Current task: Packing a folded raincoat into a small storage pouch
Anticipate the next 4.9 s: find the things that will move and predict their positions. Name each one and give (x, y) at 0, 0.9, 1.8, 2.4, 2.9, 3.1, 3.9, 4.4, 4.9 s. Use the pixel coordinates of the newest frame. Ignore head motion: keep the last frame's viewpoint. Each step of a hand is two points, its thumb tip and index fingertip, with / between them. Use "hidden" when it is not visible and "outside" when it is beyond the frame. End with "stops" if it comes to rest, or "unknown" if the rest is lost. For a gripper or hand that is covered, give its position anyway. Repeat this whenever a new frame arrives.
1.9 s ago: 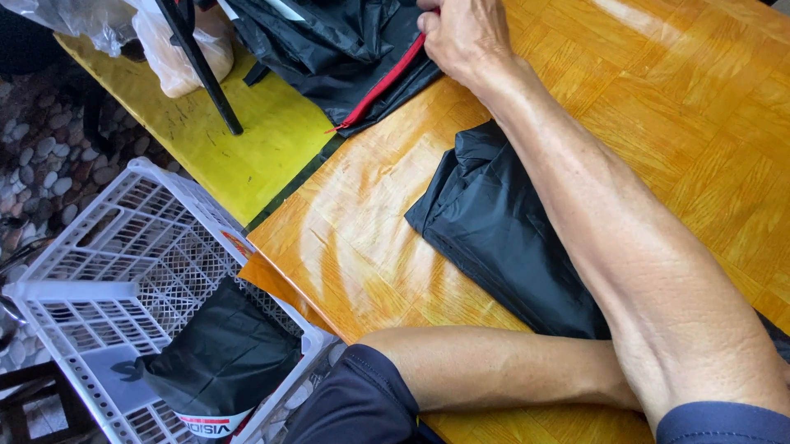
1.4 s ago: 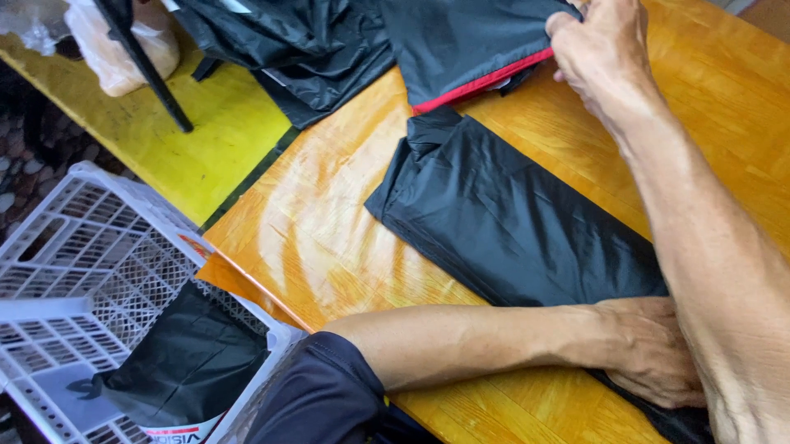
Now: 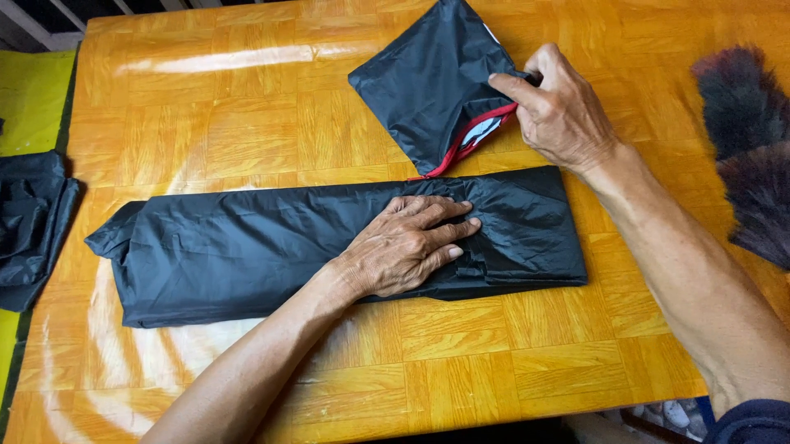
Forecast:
black pouch with red zipper: (434, 86) (481, 106) stops
folded black raincoat: (343, 244) (343, 244) (336, 241) (337, 241) (350, 241) (348, 239) (325, 242) (296, 243) (298, 238)
left hand: (458, 252)/(479, 224) (468, 249)/(489, 222) (484, 250)/(505, 217) (486, 254)/(501, 220) (483, 255)/(493, 222) (479, 257)/(487, 225) (455, 253)/(448, 225) (440, 248)/(427, 231) (359, 171)/(381, 151)
right hand: (526, 90)/(494, 76) (571, 153)/(557, 129) (506, 238)/(546, 186) (503, 240)/(538, 189) (578, 212)/(583, 193) (582, 228)/(576, 220) (468, 257)/(503, 232) (445, 293)/(438, 207) (438, 285)/(401, 214)

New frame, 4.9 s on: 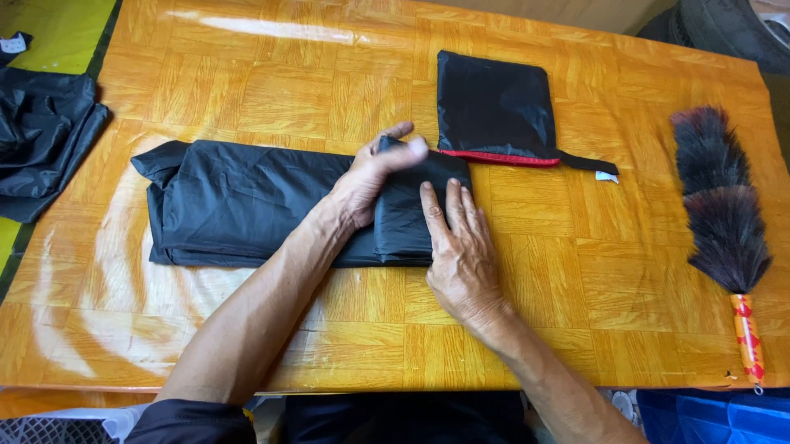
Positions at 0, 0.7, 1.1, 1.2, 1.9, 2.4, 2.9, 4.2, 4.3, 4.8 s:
folded black raincoat: (309, 205) (314, 203) (341, 211) (358, 213) (427, 216) (439, 205) stops
left hand: (399, 136)/(410, 131) (403, 146)/(379, 95) (393, 201)/(371, 161) (413, 204)/(392, 162) (477, 214)/(480, 180) (486, 198)/(488, 170) (481, 196)/(481, 176) (484, 216)/(482, 174) stops
right hand: (445, 257)/(426, 185) (402, 202)/(421, 157) (407, 212)/(427, 162) (427, 218)/(446, 168) (488, 217)/(504, 176) (497, 199)/(507, 170) (497, 197)/(503, 170) (491, 202)/(501, 171) unknown

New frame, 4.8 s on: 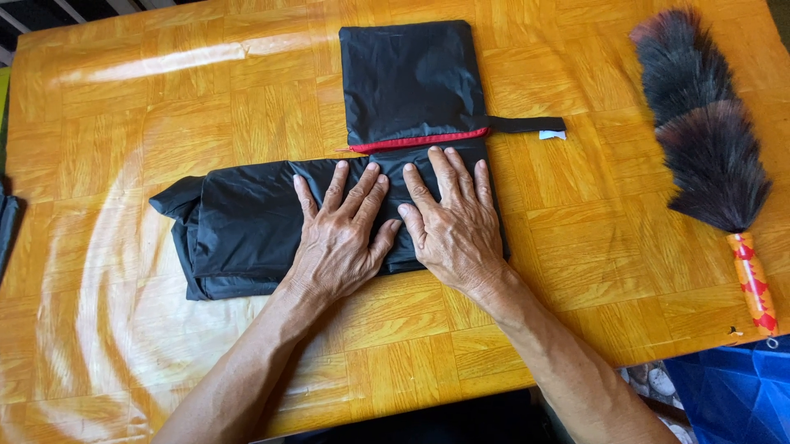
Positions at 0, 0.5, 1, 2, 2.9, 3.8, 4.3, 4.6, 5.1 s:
folded black raincoat: (339, 222) (340, 221) (336, 222) (342, 220) (348, 217) (356, 211) (344, 217) stops
left hand: (397, 222)/(387, 178) (393, 225)/(382, 181) (394, 225)/(385, 181) (336, 240)/(305, 213) (238, 213)/(221, 220) (251, 230)/(239, 226) (223, 249)/(171, 191) (193, 162)/(187, 173) (238, 175)/(201, 167)
right hand: (402, 206)/(408, 168) (397, 211)/(395, 171) (405, 208)/(429, 157) (390, 222)/(375, 181) (383, 226)/(376, 179) stops

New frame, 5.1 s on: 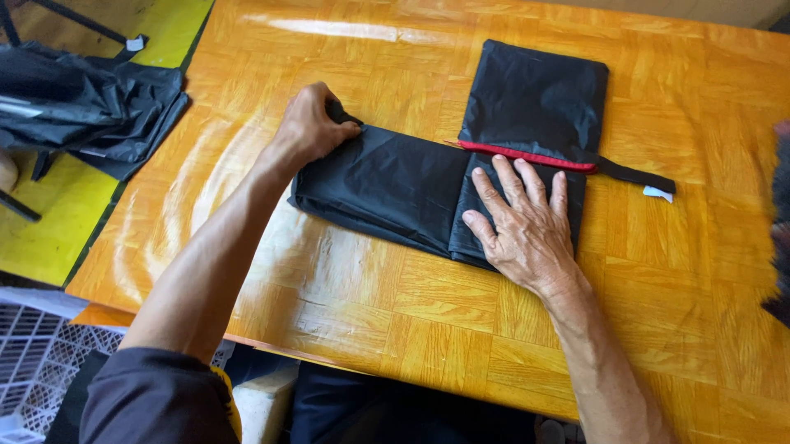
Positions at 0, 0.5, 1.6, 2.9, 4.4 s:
left hand: (359, 131)/(334, 115) (375, 152)/(373, 115) (429, 211)/(464, 186) (443, 233)/(473, 188) (443, 232)/(468, 183)

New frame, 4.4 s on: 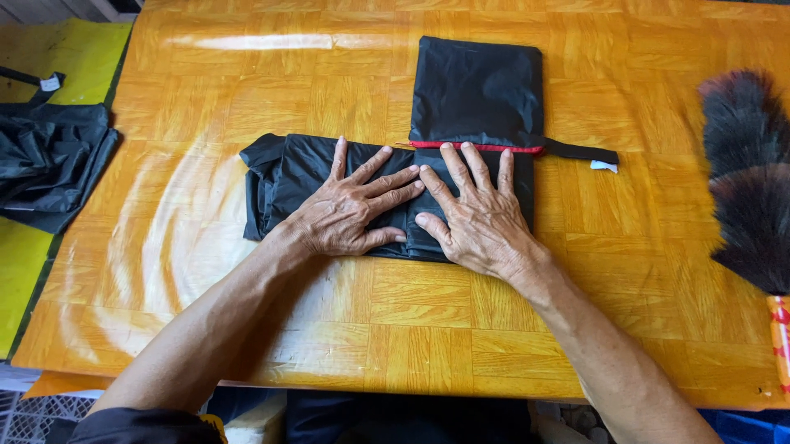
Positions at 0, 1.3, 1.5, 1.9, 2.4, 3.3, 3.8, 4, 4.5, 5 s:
folded black raincoat: (389, 200) (395, 196) (397, 197) (400, 179) (394, 187) (482, 174) (493, 186) (498, 186) (496, 202) (494, 201)
left hand: (405, 237)/(423, 184) (274, 187)/(226, 194) (247, 150)/(280, 158) (278, 130)/(341, 117) (407, 208)/(360, 182) (424, 186)/(447, 158) (455, 178)/(465, 167) (458, 180)/(468, 170) (473, 201)/(478, 186) (505, 185)/(496, 128)
right hand: (419, 218)/(422, 171) (413, 220)/(418, 171) (416, 217)/(422, 171) (418, 217)/(422, 172) (416, 219)/(422, 173) (428, 227)/(437, 187) (432, 238)/(449, 209) (439, 253)/(456, 226) (632, 176)/(623, 159) (637, 188)/(625, 172)

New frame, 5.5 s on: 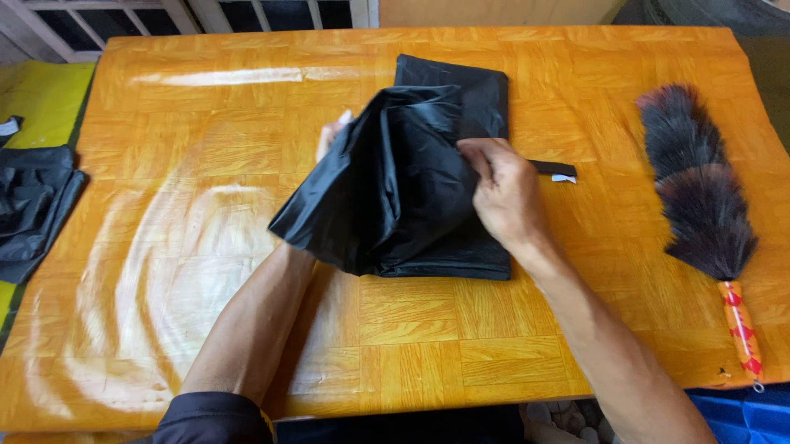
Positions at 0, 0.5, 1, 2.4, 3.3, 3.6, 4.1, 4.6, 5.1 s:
folded black raincoat: (395, 197) (339, 217) (359, 227) (358, 234) (369, 231) (370, 229) (366, 219) (365, 202) (445, 216)
left hand: (359, 158)/(385, 147) (224, 124)/(305, 131) (277, 217)/(210, 133) (370, 275)/(393, 245) (285, 249)/(167, 230) (270, 223)/(242, 229) (351, 224)/(302, 208) (373, 234)/(351, 213) (381, 244)/(389, 193)
right hand: (475, 148)/(458, 146) (393, 199)/(396, 164) (390, 213)/(411, 175) (402, 190)/(426, 161) (387, 199)/(414, 171) (393, 198)/(419, 170) (393, 192)/(419, 167) (388, 202)/(409, 170) (504, 187)/(501, 158)

